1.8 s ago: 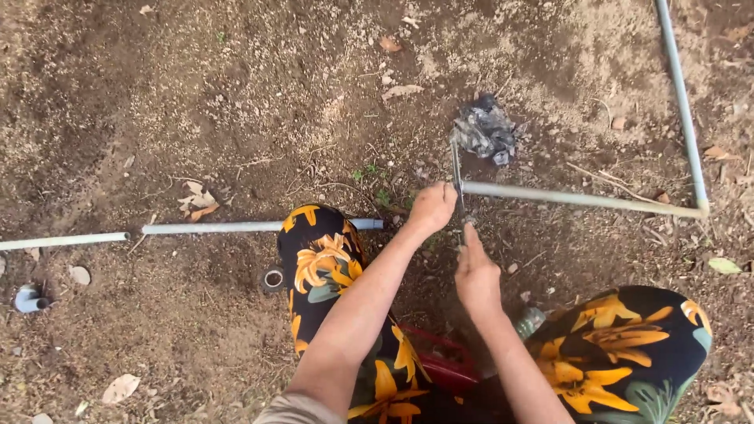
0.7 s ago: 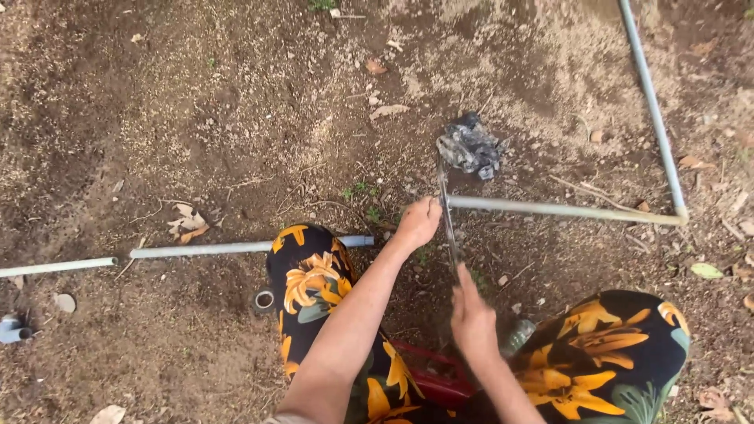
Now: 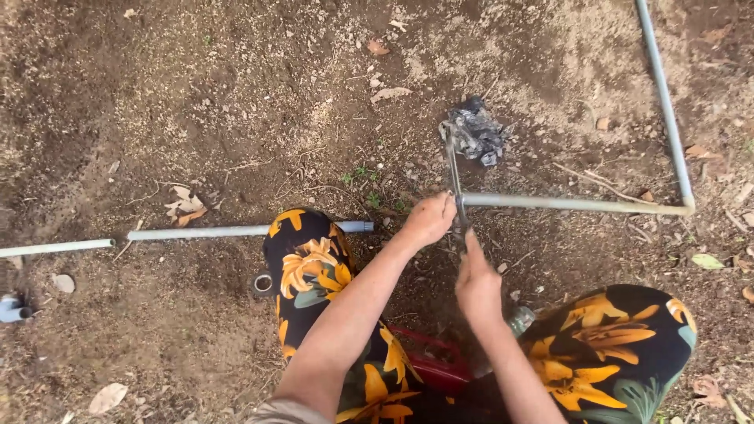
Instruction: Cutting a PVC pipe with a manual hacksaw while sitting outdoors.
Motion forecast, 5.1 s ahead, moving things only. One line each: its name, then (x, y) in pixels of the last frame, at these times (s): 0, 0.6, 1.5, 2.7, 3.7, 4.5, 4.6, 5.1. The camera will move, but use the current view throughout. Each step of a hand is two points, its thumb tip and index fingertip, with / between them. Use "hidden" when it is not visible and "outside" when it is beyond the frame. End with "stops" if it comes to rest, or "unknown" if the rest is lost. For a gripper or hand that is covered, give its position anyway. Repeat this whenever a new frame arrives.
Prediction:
metal hacksaw: (458, 192) (460, 190) (458, 192) (464, 192) (470, 190) (455, 222) (458, 194) (464, 198)
L-shaped grey PVC pipe with elbow joint: (574, 205) (579, 203) (579, 205) (583, 208) (589, 213) (571, 200) (576, 207) (575, 200)
left hand: (457, 206)/(450, 213) (456, 201)/(455, 215) (457, 210)/(449, 217) (466, 214)/(459, 225) (471, 213)/(467, 232) (445, 189)/(446, 208) (455, 201)/(455, 221) (448, 196)/(454, 205)
right hand: (466, 257)/(468, 229) (462, 254)/(462, 229) (462, 259)/(464, 232) (466, 254)/(469, 230) (479, 254)/(481, 231) (465, 293)/(466, 266) (467, 262)/(468, 239) (467, 263)/(470, 236)

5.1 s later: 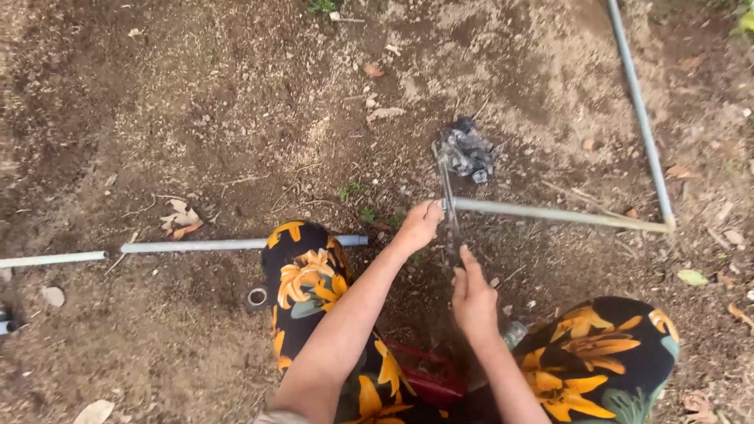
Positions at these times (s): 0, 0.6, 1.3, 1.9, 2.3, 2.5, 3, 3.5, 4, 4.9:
metal hacksaw: (452, 212) (450, 216) (463, 233) (453, 243) (444, 215) (441, 237) (438, 237) (447, 237) (457, 237) (458, 242)
L-shaped grey PVC pipe with elbow joint: (557, 216) (556, 217) (545, 209) (543, 211) (547, 214) (543, 214) (541, 214) (543, 211) stops
left hand: (438, 210)/(443, 219) (439, 214)/(444, 228) (430, 197)/(434, 212) (431, 199)/(438, 212) (431, 203)/(437, 214) (425, 205)/(434, 213) (423, 207)/(431, 212) (428, 202)/(433, 215) (438, 205)/(446, 206) (432, 204)/(438, 195)
right hand: (456, 275)/(459, 249) (455, 284)/(458, 257) (469, 302)/(474, 278) (464, 319)/(468, 292) (456, 283)/(455, 258) (452, 305)/(453, 281) (450, 309)/(450, 280) (459, 311)/(463, 283) (465, 310)/(472, 283) (467, 317)/(473, 287)

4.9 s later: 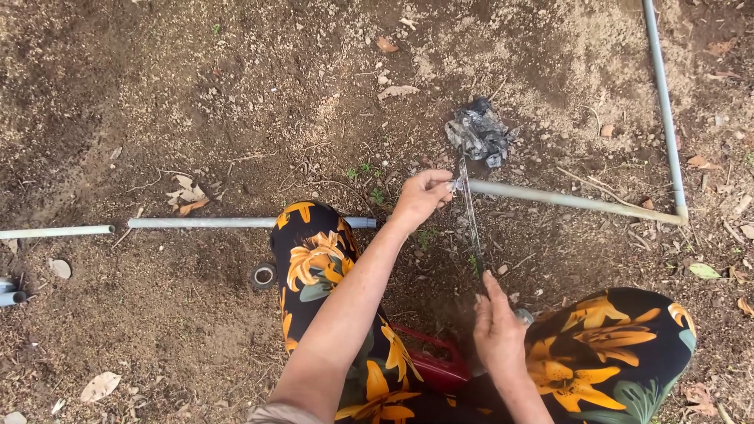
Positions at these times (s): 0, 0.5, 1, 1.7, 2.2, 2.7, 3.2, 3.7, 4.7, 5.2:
metal hacksaw: (474, 228) (475, 229) (474, 227) (482, 227) (478, 220) (476, 210) (471, 196) (466, 191) (481, 192) (472, 233)
left hand: (448, 188)/(455, 179) (452, 186)/(458, 178) (468, 193)/(462, 177) (463, 185)/(466, 172) (461, 186)/(464, 176) (463, 186)/(466, 180) (457, 187)/(464, 180) (455, 189)/(460, 180) (457, 200)/(460, 191) (456, 192)/(459, 186)
right hand: (479, 305)/(488, 276) (480, 309)/(491, 279) (479, 304)/(488, 276) (482, 309)/(495, 279) (481, 299)/(491, 270) (480, 285)/(486, 257) (476, 270)/(481, 243) (468, 262)/(472, 238) (480, 265)/(487, 239) (477, 313)/(487, 283)

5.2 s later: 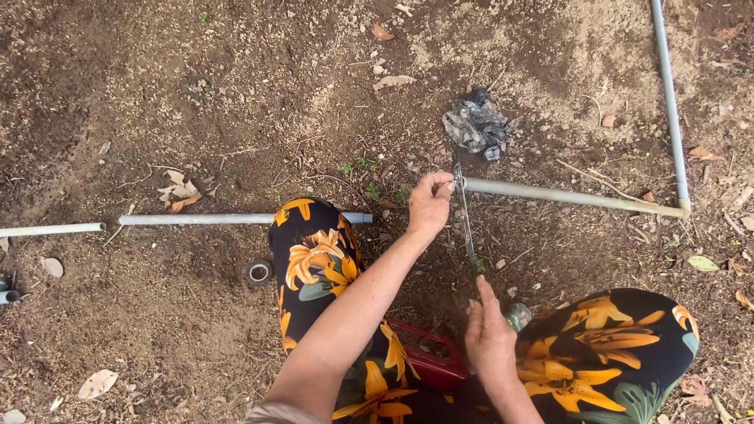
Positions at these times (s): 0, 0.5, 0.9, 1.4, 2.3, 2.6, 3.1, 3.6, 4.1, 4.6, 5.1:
metal hacksaw: (468, 231) (459, 200) (455, 198) (470, 204) (460, 219) (456, 211) (453, 191) (455, 191) (470, 213) (469, 236) (461, 208)
left hand: (451, 188)/(454, 182) (444, 185)/(451, 177) (446, 191)/(447, 184) (447, 194)/(452, 184) (444, 199)/(451, 189) (441, 189)/(434, 185) (438, 191)/(437, 186) (441, 195)/(441, 185) (445, 197)/(453, 188) stops
right hand: (472, 312)/(483, 281) (460, 274)/(465, 245) (455, 269)/(460, 243) (471, 277)/(480, 251) (468, 296)/(477, 266) (455, 280)/(460, 254) (453, 254)/(455, 229) (454, 258)/(460, 235) (475, 289)/(485, 261) (475, 316)/(484, 286) (466, 283)/(475, 254)

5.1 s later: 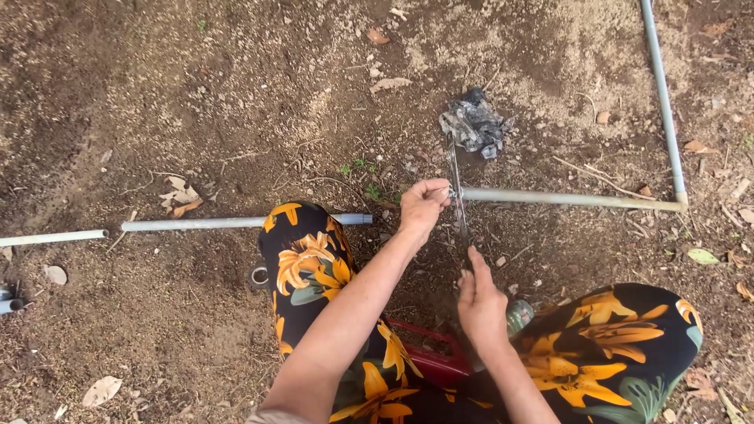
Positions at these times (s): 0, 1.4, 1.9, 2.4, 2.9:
metal hacksaw: (459, 205) (491, 190) (508, 176) (496, 169) (500, 169)
L-shaped grey PVC pipe with elbow joint: (568, 199) (564, 202) (577, 203) (583, 204) (583, 207)
left hand: (445, 193)/(448, 182) (436, 188)/(438, 179) (450, 187)/(449, 181) (455, 203)/(453, 197) (454, 211)/(454, 202)
right hand: (467, 279)/(474, 250) (486, 251)/(505, 228) (507, 208)/(509, 196) (492, 204)/(495, 191) (496, 209)/(501, 195)

